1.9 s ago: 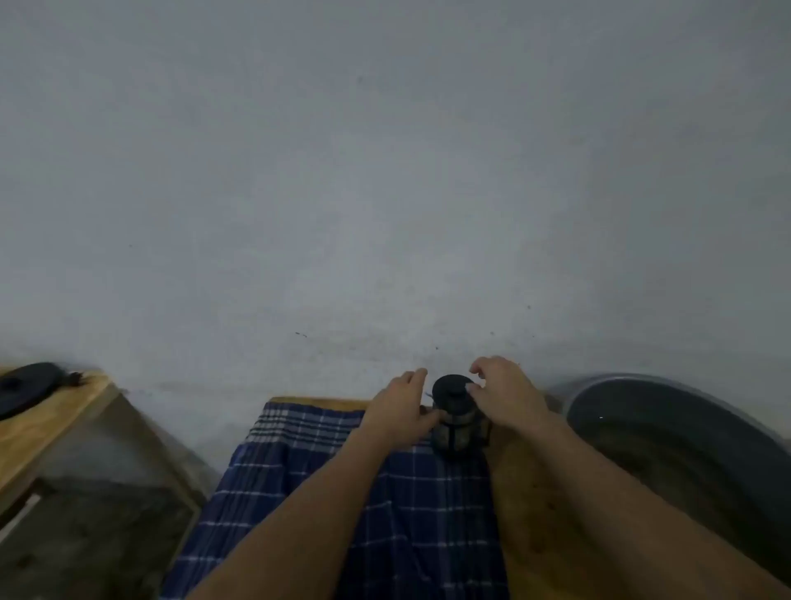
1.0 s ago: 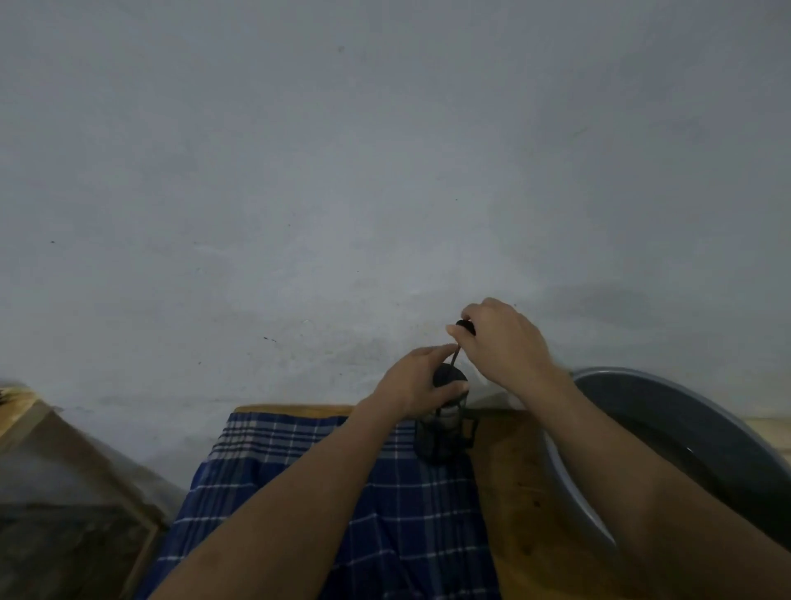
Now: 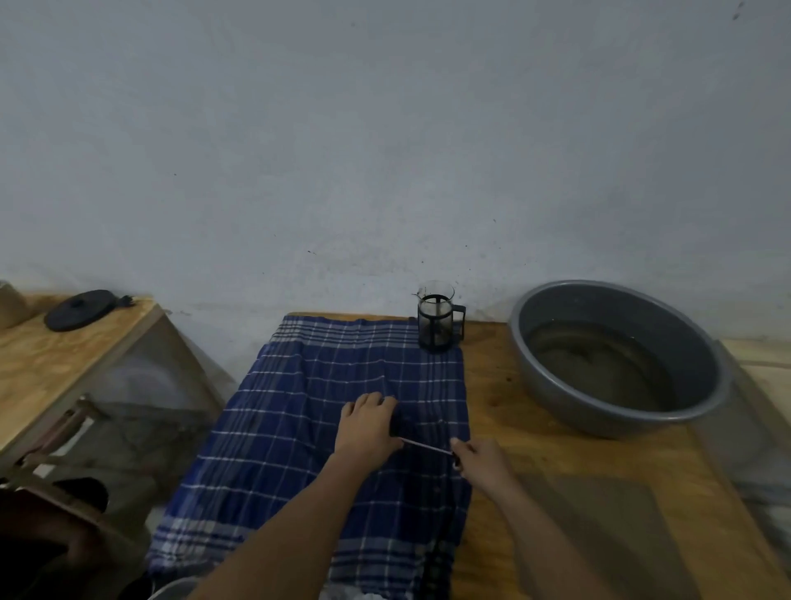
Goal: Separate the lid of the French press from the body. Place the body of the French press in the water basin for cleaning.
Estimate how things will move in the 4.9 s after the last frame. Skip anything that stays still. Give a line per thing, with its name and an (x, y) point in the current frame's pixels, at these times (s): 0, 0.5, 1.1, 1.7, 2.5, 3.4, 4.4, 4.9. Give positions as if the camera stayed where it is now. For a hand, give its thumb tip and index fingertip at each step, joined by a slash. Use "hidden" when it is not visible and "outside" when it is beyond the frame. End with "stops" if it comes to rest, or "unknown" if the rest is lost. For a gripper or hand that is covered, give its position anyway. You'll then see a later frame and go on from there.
glass French press body with black frame: (436, 320) (436, 320) (436, 320) (431, 304) (602, 347) (575, 373) (587, 369) (591, 368)
left hand: (403, 440)/(394, 401) (413, 457)/(391, 410) (427, 331)/(409, 312) (434, 315)/(427, 301) (620, 337)/(601, 325) (568, 347)/(551, 360) (585, 340)/(564, 367) (586, 339)/(557, 362)
right hand: (451, 436)/(460, 467) (452, 443)/(456, 470) (459, 319)/(461, 307) (446, 312)/(453, 286) (635, 322)/(630, 327) (607, 350)/(599, 363) (608, 349)/(607, 362) (619, 345)/(614, 362)

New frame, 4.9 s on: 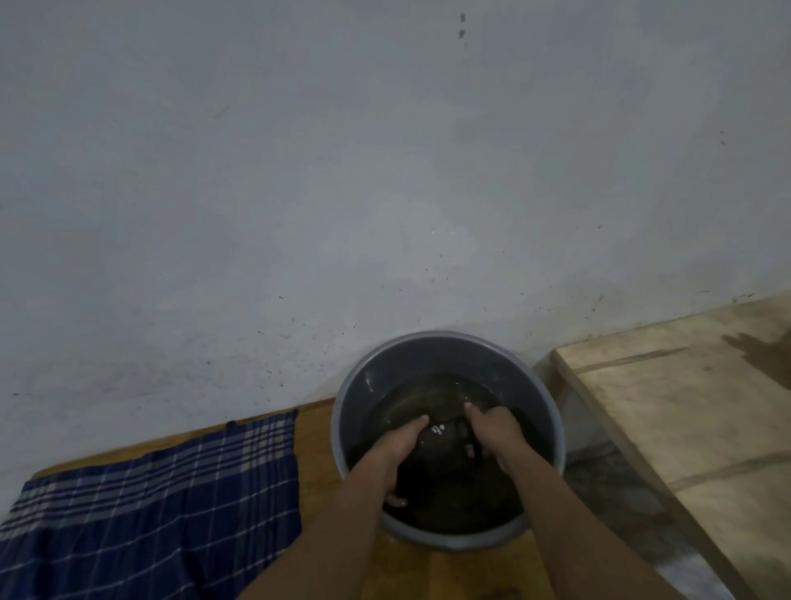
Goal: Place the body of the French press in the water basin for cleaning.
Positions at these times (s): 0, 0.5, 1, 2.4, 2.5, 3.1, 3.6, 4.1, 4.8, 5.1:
glass French press body with black frame: (442, 443) (431, 446) (437, 450) (429, 433) (431, 430) (441, 443) (441, 436) (437, 442) (441, 446) (445, 444)
left hand: (428, 412)/(407, 444) (420, 413)/(406, 436) (428, 418)/(419, 438) (397, 406)/(399, 428) (397, 405)/(402, 438) (429, 413)/(413, 423) (426, 406)/(411, 411) (422, 409)/(402, 426) (421, 414)/(406, 427) (446, 415)/(428, 438)
right hand: (466, 405)/(465, 426) (446, 411)/(450, 428) (465, 410)/(464, 428) (460, 408)/(461, 417) (460, 410)/(460, 418) (470, 412)/(474, 424) (464, 400)/(466, 416) (461, 406)/(463, 418) (469, 411)/(469, 423) (482, 410)/(477, 424)

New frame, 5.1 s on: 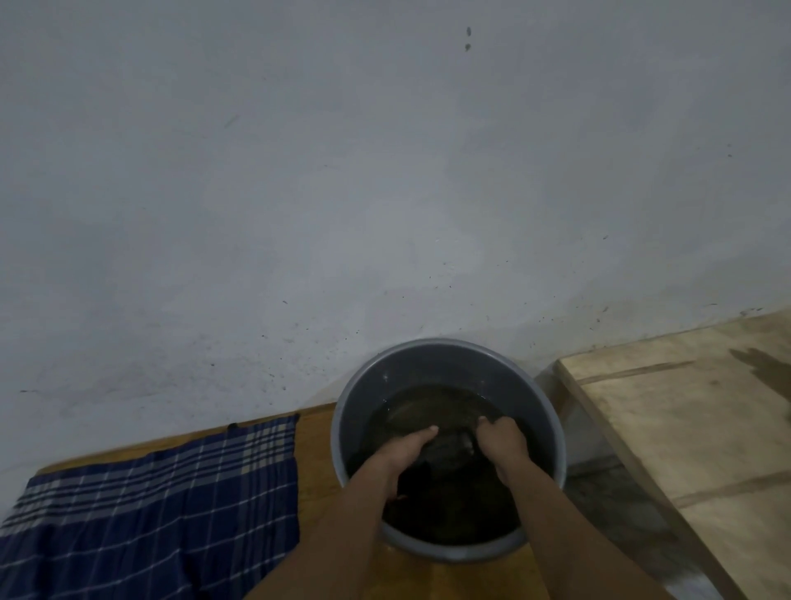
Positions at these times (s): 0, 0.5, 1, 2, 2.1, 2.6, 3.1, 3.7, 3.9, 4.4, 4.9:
glass French press body with black frame: (445, 453) (437, 455) (441, 463) (441, 373) (440, 371) (435, 351) (441, 334) (423, 404) (413, 404) (404, 383) (298, 480)
left hand: (446, 424)/(428, 446) (420, 423)/(415, 439) (412, 423)/(398, 449) (457, 364)/(429, 312) (454, 361)/(424, 305) (450, 339)/(418, 277) (455, 319)/(420, 260) (422, 390)/(392, 348) (409, 388)/(379, 349) (362, 374)/(345, 351) (243, 473)/(250, 455)
right hand: (483, 419)/(478, 433) (469, 418)/(466, 430) (479, 434)/(480, 443) (472, 408)/(464, 394) (470, 407)/(462, 392) (478, 391)/(469, 381) (485, 372)/(473, 373) (462, 427)/(451, 433) (453, 425)/(438, 427) (454, 392)/(483, 359) (246, 465)/(314, 381)

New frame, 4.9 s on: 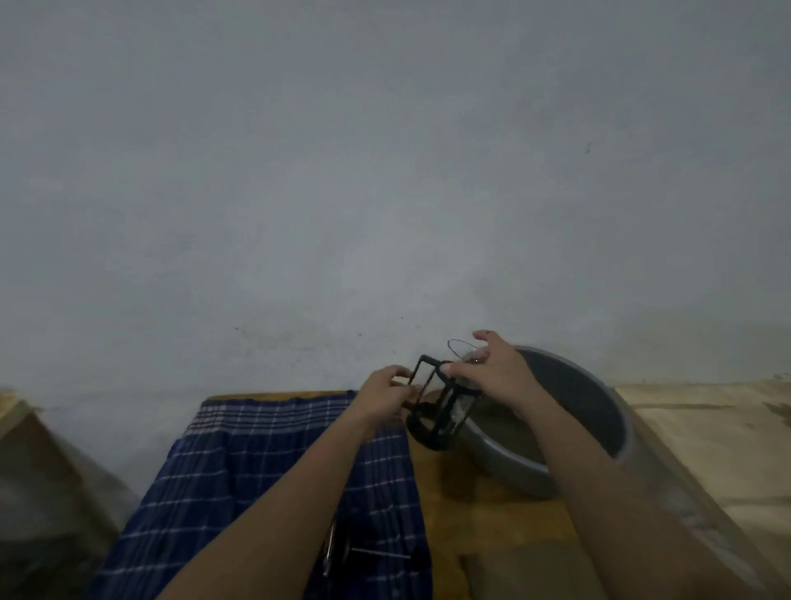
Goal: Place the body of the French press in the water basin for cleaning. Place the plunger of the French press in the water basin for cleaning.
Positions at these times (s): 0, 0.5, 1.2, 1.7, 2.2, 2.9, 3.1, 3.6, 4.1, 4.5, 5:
glass French press body with black frame: (446, 401) (375, 401) (371, 383) stops
French press plunger with black lid: (358, 550) (358, 550) (358, 550) (358, 550) (348, 550) (512, 395) (527, 397) (515, 435) stops
left hand: (420, 384)/(417, 379) (346, 391)/(351, 392) (345, 385)/(335, 378) (326, 476)/(322, 478) (336, 519)/(334, 525) (519, 381)/(491, 382) (512, 379)/(514, 381) (506, 418)/(490, 427) (506, 419)/(493, 416) (509, 423)/(497, 428) (507, 426)/(500, 425)
right hand: (442, 365)/(470, 333) (363, 388)/(383, 353) (363, 376)/(384, 347) (381, 524)/(389, 519) (378, 560)/(384, 584) (533, 411)/(530, 421) (551, 403)/(549, 414) (522, 448)/(515, 423) (529, 438)/(536, 434) (533, 442)/(540, 440) (528, 441)/(537, 447)

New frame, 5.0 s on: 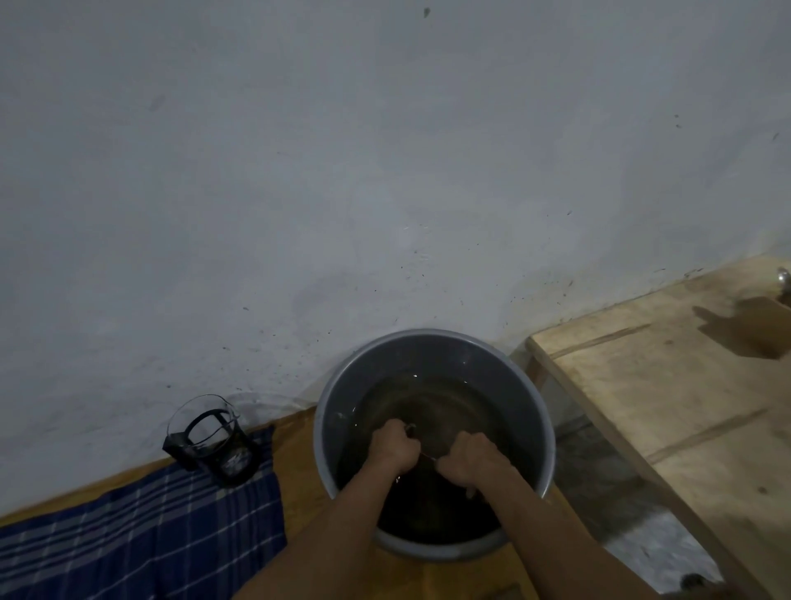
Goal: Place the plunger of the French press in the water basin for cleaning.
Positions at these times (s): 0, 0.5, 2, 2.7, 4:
left hand: (412, 445)/(407, 438) (417, 443)/(404, 430) (388, 448)/(387, 445) (403, 452)/(395, 436) (409, 444)/(403, 447)
right hand: (439, 462)/(452, 463) (444, 454)/(452, 431) (435, 462)/(449, 434) (447, 455)/(458, 436) (453, 449)/(459, 416)

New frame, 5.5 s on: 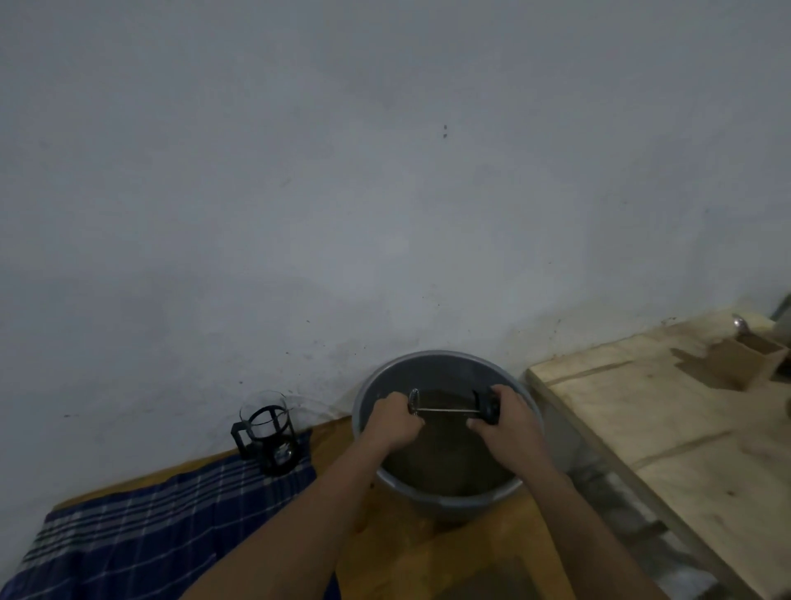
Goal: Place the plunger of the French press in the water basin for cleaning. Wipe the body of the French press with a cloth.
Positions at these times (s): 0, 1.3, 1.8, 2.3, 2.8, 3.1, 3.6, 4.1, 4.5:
glass French press body with black frame: (272, 437) (272, 437) (272, 437) (269, 432) (286, 439) (344, 530) outside outside outside
French press plunger with black lid: (450, 408) (247, 564) (243, 583) stops
left hand: (419, 416)/(416, 416) (202, 567)/(188, 590) (232, 517)/(204, 527) (243, 436)/(242, 439) (268, 409)/(258, 431) (333, 466)/(331, 509) outside outside (350, 599)/outside
right hand: (469, 417)/(488, 386) (257, 571)/(293, 525) (284, 494)/(314, 477) (265, 456)/(281, 423) (272, 454)/(289, 432) (361, 558)/(366, 518) outside (473, 590)/(447, 562) outside

